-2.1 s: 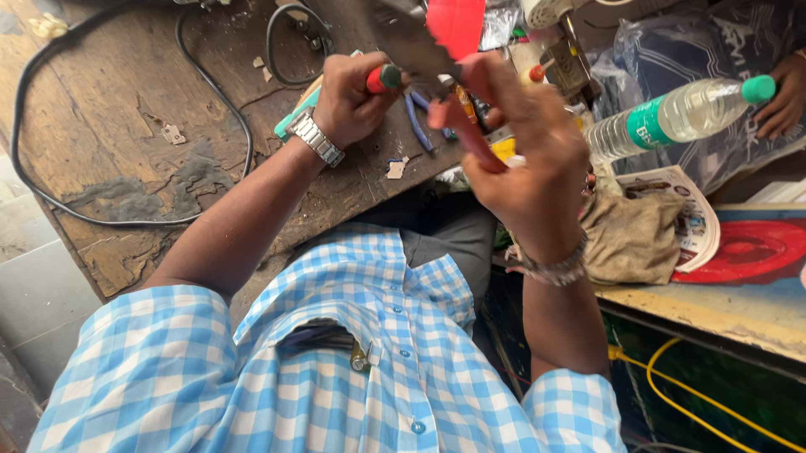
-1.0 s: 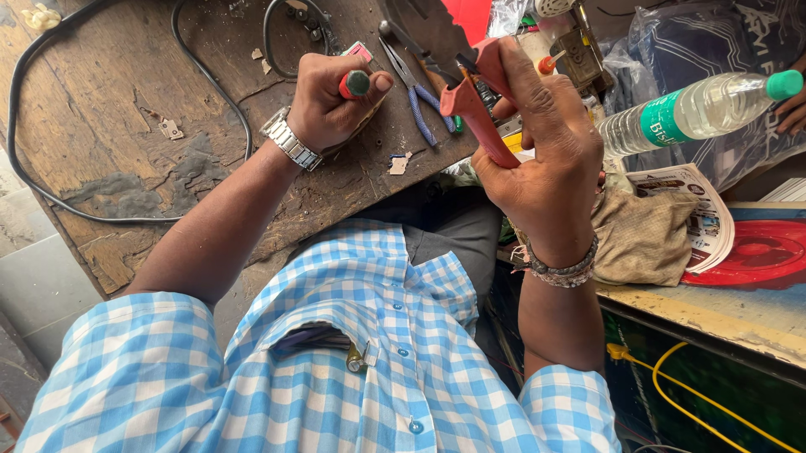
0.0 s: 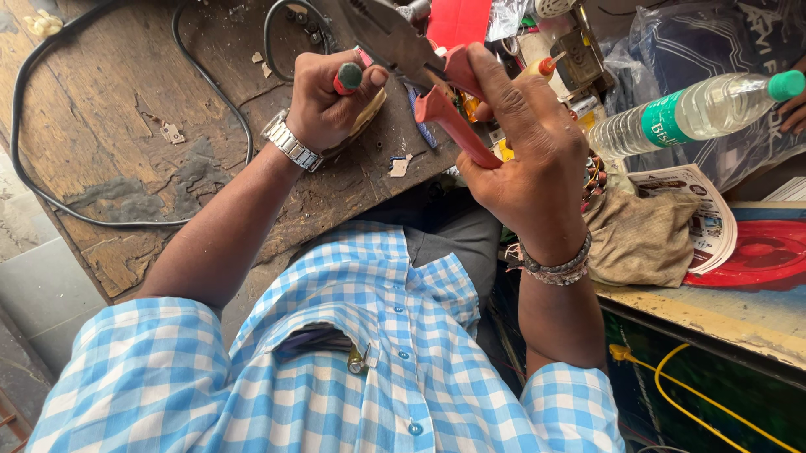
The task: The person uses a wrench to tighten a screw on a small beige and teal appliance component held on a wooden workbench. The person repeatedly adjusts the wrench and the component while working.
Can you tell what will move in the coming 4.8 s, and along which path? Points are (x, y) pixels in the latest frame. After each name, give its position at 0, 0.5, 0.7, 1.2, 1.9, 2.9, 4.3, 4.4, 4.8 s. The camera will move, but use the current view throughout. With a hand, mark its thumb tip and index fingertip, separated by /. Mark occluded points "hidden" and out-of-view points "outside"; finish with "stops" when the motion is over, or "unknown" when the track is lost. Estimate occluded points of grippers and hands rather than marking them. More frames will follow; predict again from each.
red-handled combination pliers: (431, 76) (532, 84) (381, 104) (551, 71) (483, 61) (475, 42) stops
red and green screwdriver: (348, 79) (356, 79) (363, 68) (405, 69) hidden (465, 100) stops
beige and teal electric iron: (363, 113) (363, 113) (363, 113) (363, 113) (363, 113) (320, 83) (344, 66) (352, 68) (359, 73)
left hand: (383, 74)/(376, 87) (389, 78)/(368, 98) (388, 77)/(372, 91) (438, 95)/(426, 81) (464, 96)/(473, 86) (326, 158)/(294, 102) (332, 149)/(314, 98) stops
right hand: (468, 136)/(482, 59) (521, 128)/(554, 67) (423, 150)/(418, 73) (518, 143)/(576, 72) (479, 109)/(495, 62) (375, 115)/(376, 66) (339, 114)/(349, 118) stops

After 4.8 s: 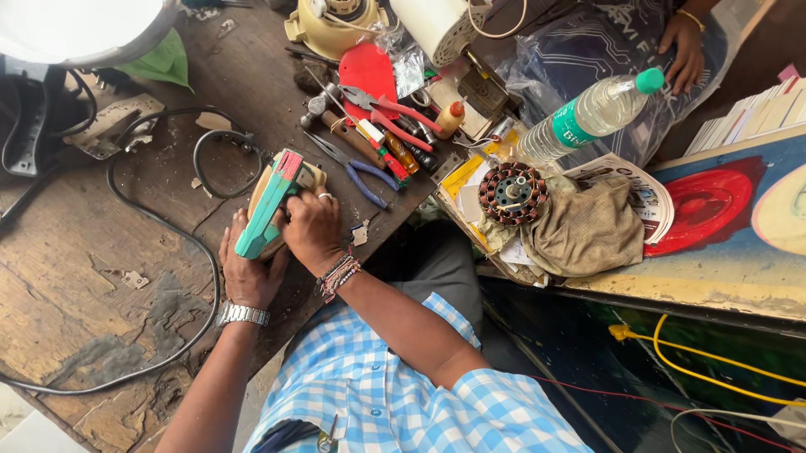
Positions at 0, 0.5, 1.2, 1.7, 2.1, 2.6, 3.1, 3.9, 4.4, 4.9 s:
beige and teal electric iron: (271, 205) (277, 205) (280, 198) (278, 198) (280, 198) (280, 201) (282, 202) (283, 201) (286, 201) (287, 195)
left hand: (285, 248)/(252, 213) (288, 248)/(256, 215) (290, 244)/(252, 211) (288, 246)/(245, 210) (288, 246)/(246, 209) (288, 246)/(251, 211) (286, 251)/(237, 219) (265, 264)/(252, 249) (280, 268)/(258, 247) (288, 262)/(249, 233)
right hand: (279, 211)/(292, 214) (282, 213)/(292, 215) (312, 189)/(316, 184) (280, 207)/(300, 208) (281, 206)/(301, 210) (284, 207)/(298, 210) (331, 183)/(328, 156) (331, 184)/(312, 155) (331, 182)/(308, 154) (474, 99)/(427, 77)

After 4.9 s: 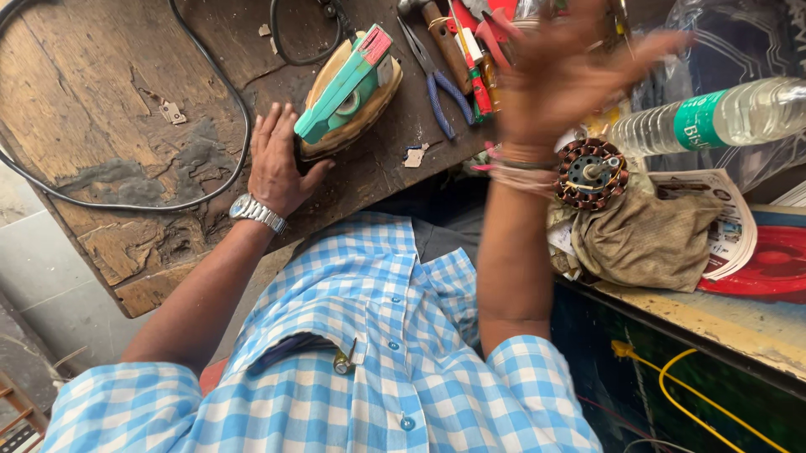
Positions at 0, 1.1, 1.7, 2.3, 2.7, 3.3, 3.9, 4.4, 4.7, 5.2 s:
left hand: (324, 166)/(295, 119) (321, 161)/(306, 101) (319, 161)/(296, 101) (322, 162)/(289, 98) (332, 139)/(300, 80) (327, 138)/(303, 84) (330, 138)/(305, 87) (335, 139)/(310, 89) (337, 135)/(307, 81) (340, 132)/(309, 80)
right hand: (612, 50)/outside (405, 88)/(393, 61) (401, 87)/(390, 62) (400, 93)/(395, 58) (339, 105)/(352, 107) (331, 96)/(351, 108) (337, 96)/(351, 106) (368, 95)/(380, 78) (493, 98)/(498, 89) (575, 117)/(579, 115)

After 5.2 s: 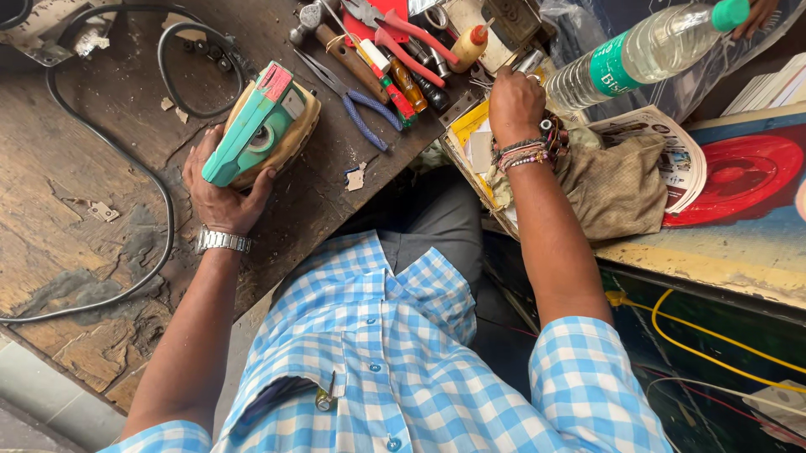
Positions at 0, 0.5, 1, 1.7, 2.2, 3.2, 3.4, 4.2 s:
small steel wrench: (489, 86) (472, 99) (417, 100) (254, 139) (252, 135) hidden hidden (254, 136)
right hand: (503, 85)/(506, 81) (485, 107)/(489, 84) (429, 102)/(440, 100) (278, 143)/(253, 132) (274, 133)/(255, 126) (257, 127)/(260, 123) (254, 131)/(261, 132) (269, 135)/(256, 124)

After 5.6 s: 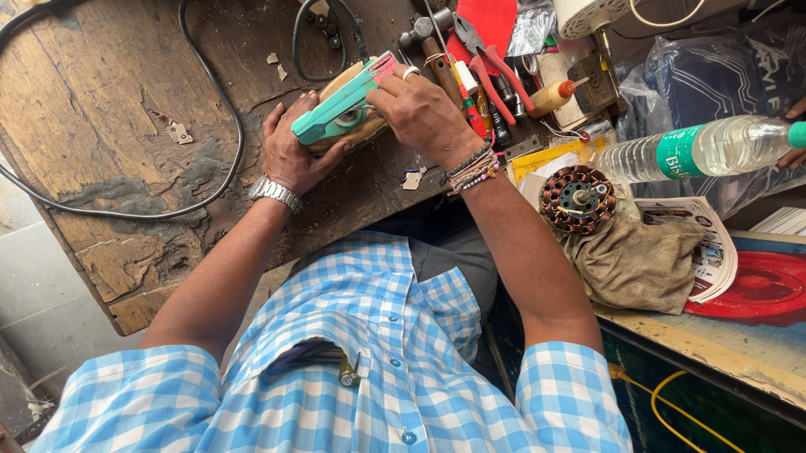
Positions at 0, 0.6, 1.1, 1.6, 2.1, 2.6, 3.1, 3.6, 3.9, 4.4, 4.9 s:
small steel wrench: hidden hidden hidden (372, 124) (388, 121) (398, 137) (399, 139) stops
left hand: (345, 146)/(317, 97) (343, 146)/(314, 97) (344, 145)/(315, 96) (343, 146)/(316, 97) (342, 146)/(315, 97) (343, 144)/(313, 95) (343, 146)/(313, 95) (344, 148)/(314, 97) (343, 147)/(312, 96) (344, 147)/(315, 96) (331, 133)/(318, 103)
right hand: (371, 113)/(372, 98) (360, 115)/(372, 110) (345, 116)/(366, 121) (382, 119)/(385, 105) (400, 113)/(403, 103) (387, 167)/(400, 143) (351, 122)/(359, 126) (345, 121)/(357, 133) (366, 122)/(369, 123) (376, 131)/(378, 125) (370, 130)/(368, 121)

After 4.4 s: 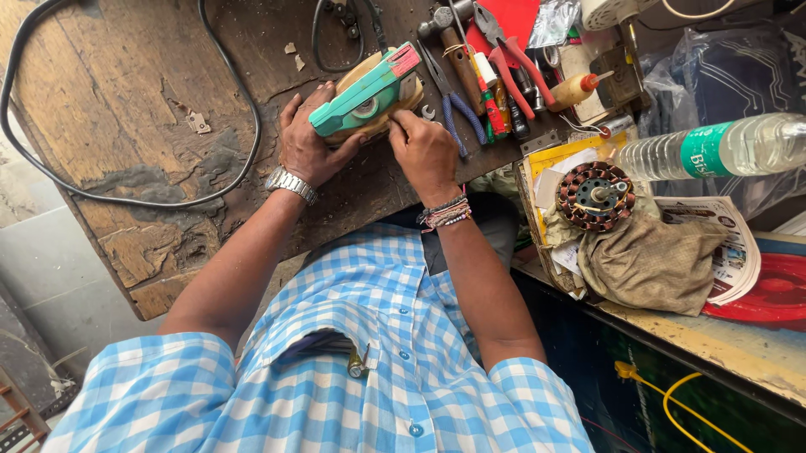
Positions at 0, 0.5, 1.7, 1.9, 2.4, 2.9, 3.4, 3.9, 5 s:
left hand: (362, 140)/(334, 87) (348, 124)/(336, 94) (356, 129)/(343, 99) (356, 129)/(344, 98) (355, 129)/(344, 98) (347, 122)/(335, 94) (356, 144)/(328, 91) (323, 159)/(316, 122) (357, 153)/(342, 91)
right hand: (394, 124)/(396, 118) (388, 122)/(386, 113) (373, 110)/(383, 116) (372, 110)/(383, 112) (384, 108)/(389, 107) (438, 119)/(447, 103) (410, 113)/(424, 66) (423, 103)/(422, 68) (428, 99)/(431, 55)

